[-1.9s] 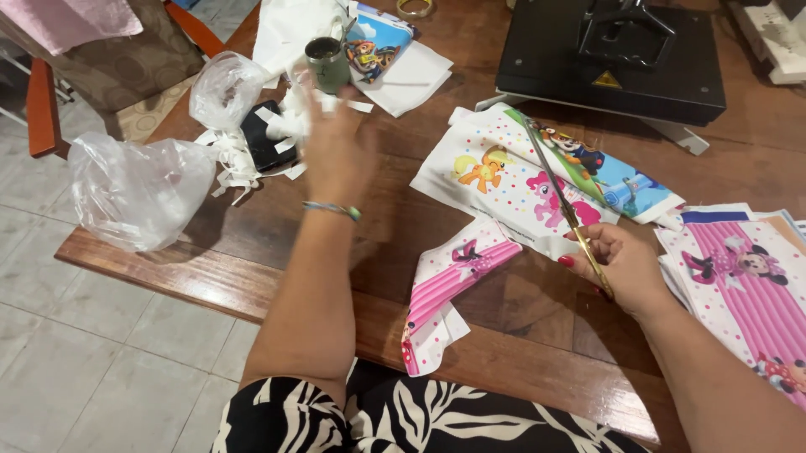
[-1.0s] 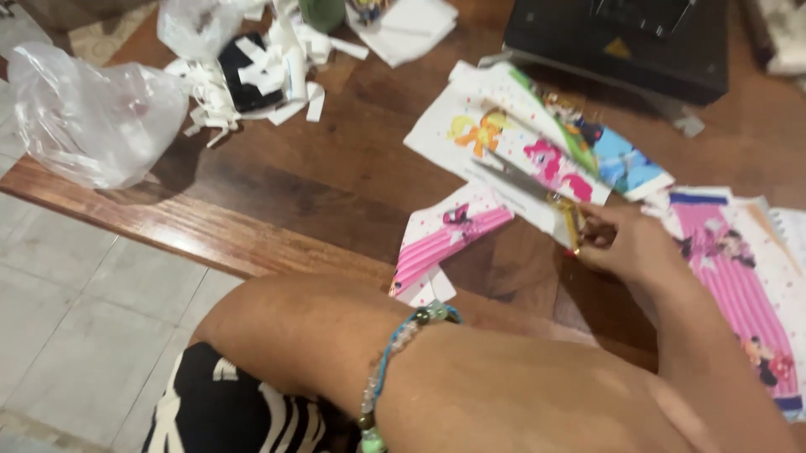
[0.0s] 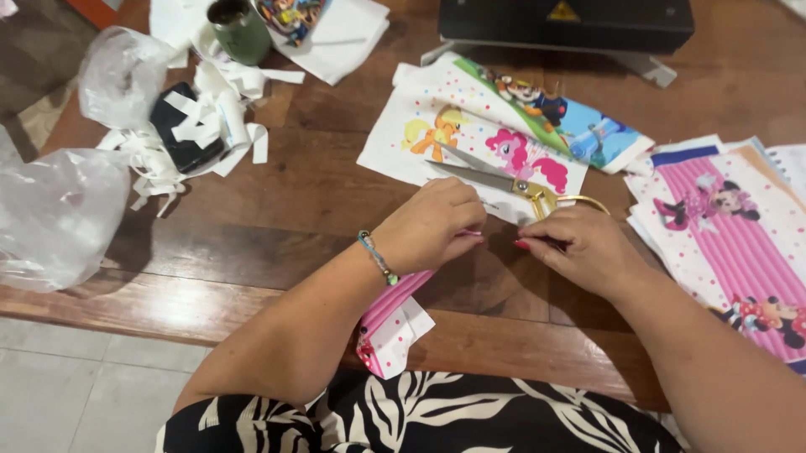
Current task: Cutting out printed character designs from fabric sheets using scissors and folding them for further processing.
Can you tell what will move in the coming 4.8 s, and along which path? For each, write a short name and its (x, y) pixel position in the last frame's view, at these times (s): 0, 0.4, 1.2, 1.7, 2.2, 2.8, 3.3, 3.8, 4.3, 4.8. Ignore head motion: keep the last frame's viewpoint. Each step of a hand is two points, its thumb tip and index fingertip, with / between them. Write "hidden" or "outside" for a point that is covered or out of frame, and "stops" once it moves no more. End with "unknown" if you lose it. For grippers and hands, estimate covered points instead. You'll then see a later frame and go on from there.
pink Minnie Mouse fabric piece: (401, 302) (403, 341) (405, 356) (613, 295) (805, 316) (713, 273) (725, 278) (735, 277) (737, 259) (710, 269)
left hand: (479, 244)/(475, 228) (520, 289)/(515, 280) (539, 300)/(535, 290) (613, 306)/(598, 287) (781, 191)/(766, 190) (664, 173)/(658, 170) (744, 231)/(742, 190) (779, 286)/(783, 220) (784, 400)/outside (624, 334)/(631, 323)
right hand: (521, 244)/(519, 233) (503, 296)/(498, 252) (495, 307)/(483, 261) (654, 286)/(637, 272) outside (729, 183)/(745, 178) outside outside outside outside

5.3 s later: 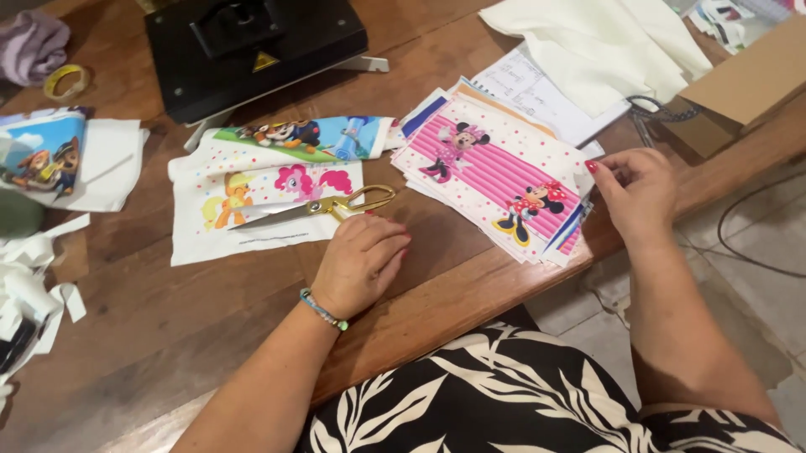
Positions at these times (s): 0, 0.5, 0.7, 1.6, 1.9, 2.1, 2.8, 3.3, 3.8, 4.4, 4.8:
pink Minnie Mouse fabric piece: (496, 174) (402, 217) (409, 220) (381, 303) (384, 302) (385, 302) (383, 303) stops
left hand: (404, 248)/(408, 239) (424, 274)/(440, 250) (421, 282)/(423, 273) (324, 333)/(322, 340) (332, 319)/(311, 334) (330, 314)/(308, 327) (320, 321)/(308, 335) (320, 322)/(308, 336) (318, 322)/(307, 337) (316, 323)/(306, 338) (309, 323)/(297, 336)
right hand: (595, 165)/(601, 165) (440, 287)/(438, 279) (435, 312)/(436, 269) (401, 268)/(397, 244) (397, 269)/(396, 237) (399, 269)/(395, 235) (406, 253)/(412, 240) (401, 257)/(407, 246) (404, 276)/(390, 249) (405, 272)/(389, 242) (410, 272)/(388, 237)

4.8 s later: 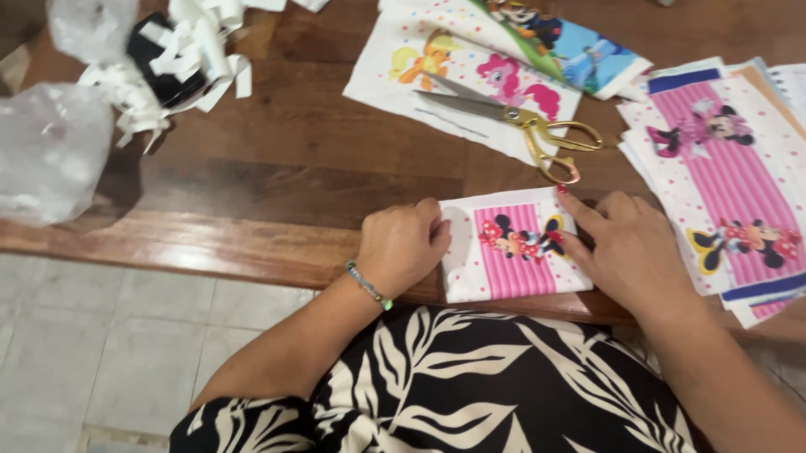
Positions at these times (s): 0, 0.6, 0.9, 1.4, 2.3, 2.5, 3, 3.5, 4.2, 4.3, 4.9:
left hand: (442, 224)/(425, 230) (437, 225)/(428, 210) (432, 223)/(445, 213) (422, 224)/(437, 211) (477, 310)/(481, 239) (472, 314)/(480, 241) (472, 315)/(480, 243) (461, 316)/(460, 243) (457, 315)/(455, 246) (457, 314)/(453, 246) (454, 275)/(440, 190)
right hand: (562, 236)/(562, 190) (562, 235)/(563, 193) (563, 236)/(565, 193) (566, 233)/(566, 192) (562, 234)/(563, 193) (560, 233)/(564, 191) (554, 236)/(565, 203) (567, 233)/(569, 209) (471, 235)/(471, 206) (467, 232)/(465, 200) (464, 230)/(462, 208)

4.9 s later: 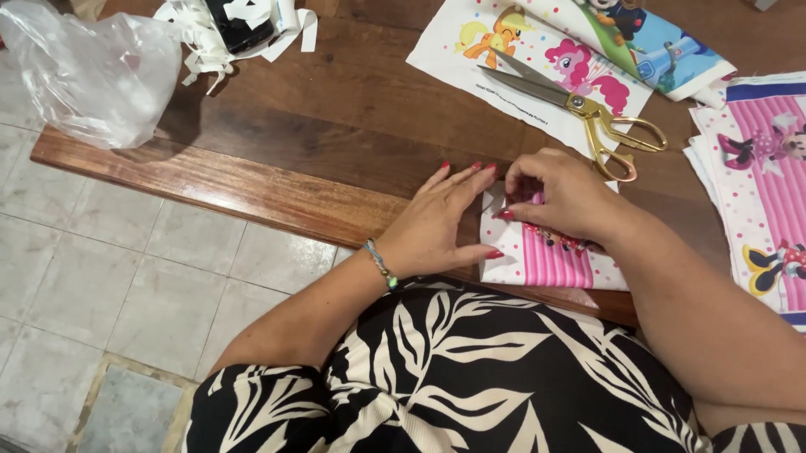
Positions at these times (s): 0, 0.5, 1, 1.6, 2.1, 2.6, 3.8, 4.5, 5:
gold-handled scissors: (579, 104) (579, 104) (579, 104) (579, 104) (579, 104) (579, 104) (586, 91) (592, 97) (593, 91)
pink Minnie Mouse fabric piece: (552, 245) (550, 244) (546, 169) (518, 140) (524, 129) (509, 157) (476, 162) (449, 144) (448, 138)
left hand: (494, 256)/(494, 169) (501, 260)/(497, 165) (475, 172)/(472, 157) (468, 59)/(495, 57) (511, 75)/(514, 83) (514, 74)/(525, 97) (529, 119)/(523, 119) (508, 88)/(506, 91) (499, 90)/(501, 92)
right hand: (508, 215)/(509, 192) (504, 201)/(507, 193) (644, 75)/(660, 78) (617, 91)/(618, 96) (630, 86)/(635, 91) (574, 126)/(579, 126) (601, 136)/(598, 122) (633, 167)/(624, 123) (648, 157)/(632, 112)

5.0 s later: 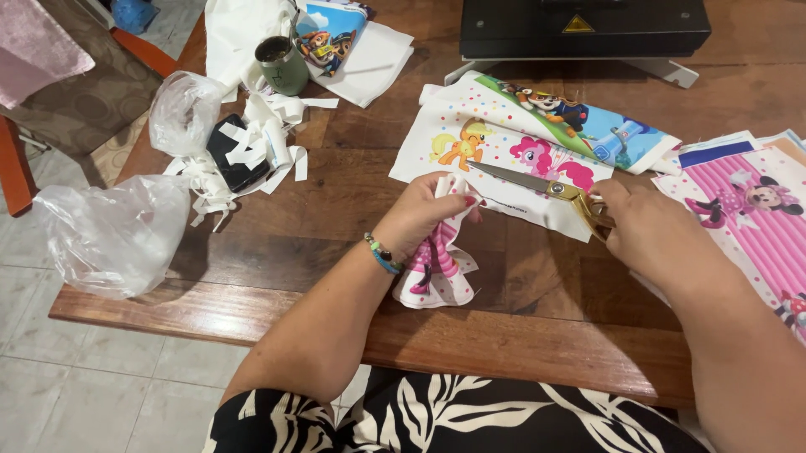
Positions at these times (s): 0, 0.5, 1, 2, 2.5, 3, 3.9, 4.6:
gold-handled scissors: (559, 189) (579, 152) (532, 205) (538, 204) (530, 209) (538, 205) (532, 209) (532, 209)
left hand: (474, 202)/(476, 202) (485, 204)/(483, 200) (477, 195)/(483, 208) (468, 196)/(472, 174) (473, 211)/(475, 198) (466, 192)/(474, 176) (474, 213)/(482, 201) (471, 206)/(478, 196)
right hand: (628, 232)/(601, 193) (586, 226)/(592, 174) (556, 273)/(559, 204) (566, 257)/(569, 207) (552, 267)/(556, 215) (561, 260)/(563, 215) stops

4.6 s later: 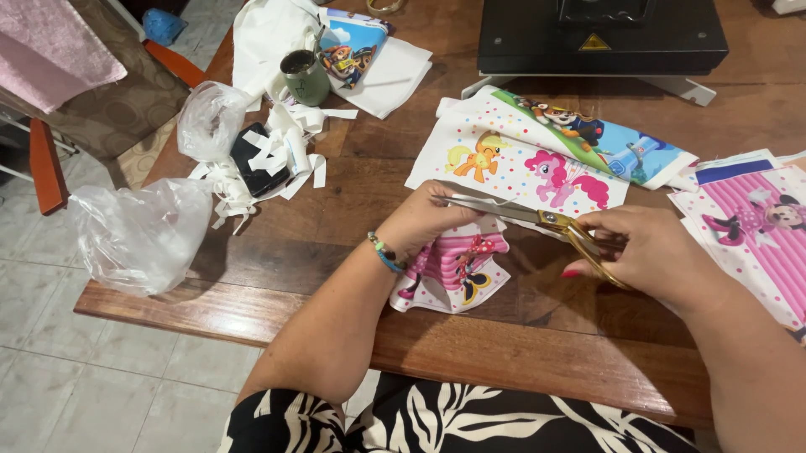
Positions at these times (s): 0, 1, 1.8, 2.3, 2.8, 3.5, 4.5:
left hand: (486, 216)/(493, 206) (478, 211)/(486, 190) (477, 211)/(480, 191) (481, 222)/(481, 203) (480, 217)/(479, 203) (476, 211)/(467, 203) (479, 228)/(482, 205)

